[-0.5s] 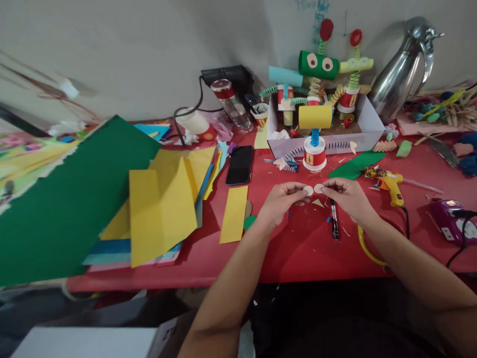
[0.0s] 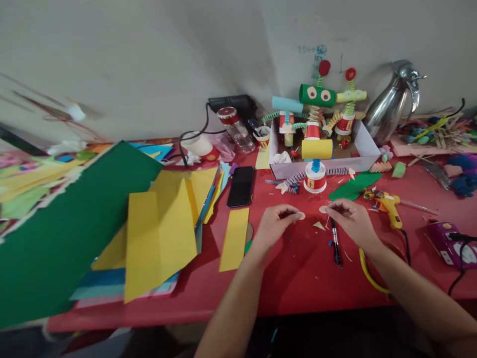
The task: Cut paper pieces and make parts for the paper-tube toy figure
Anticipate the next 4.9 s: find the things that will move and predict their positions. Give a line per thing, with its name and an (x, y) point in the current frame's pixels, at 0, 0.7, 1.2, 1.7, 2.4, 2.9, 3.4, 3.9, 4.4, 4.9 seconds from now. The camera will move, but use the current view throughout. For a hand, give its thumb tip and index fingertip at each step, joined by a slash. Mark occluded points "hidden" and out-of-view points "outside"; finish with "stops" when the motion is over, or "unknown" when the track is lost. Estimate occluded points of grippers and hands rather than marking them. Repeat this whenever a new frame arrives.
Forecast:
pale pink paper circle: (323, 210) (327, 209) (351, 179) (326, 158) (325, 155) (325, 157) (326, 158) (326, 156) (332, 210) (335, 228)
left hand: (302, 215)/(301, 216) (298, 220)/(301, 221) (292, 180)/(286, 163) (315, 164)/(302, 137) (320, 157)/(304, 129) (318, 155)/(306, 131) (318, 157)/(307, 131) (318, 157)/(306, 132) (328, 203)/(329, 195) (335, 226)/(333, 226)
right hand: (325, 209)/(325, 212) (329, 210)/(329, 212) (347, 177)/(344, 177) (328, 157)/(328, 158) (326, 154)/(327, 156) (326, 154)/(330, 159) (326, 153)/(334, 155) (328, 152)/(330, 159) (335, 210)/(335, 213) (385, 217)/(387, 208)

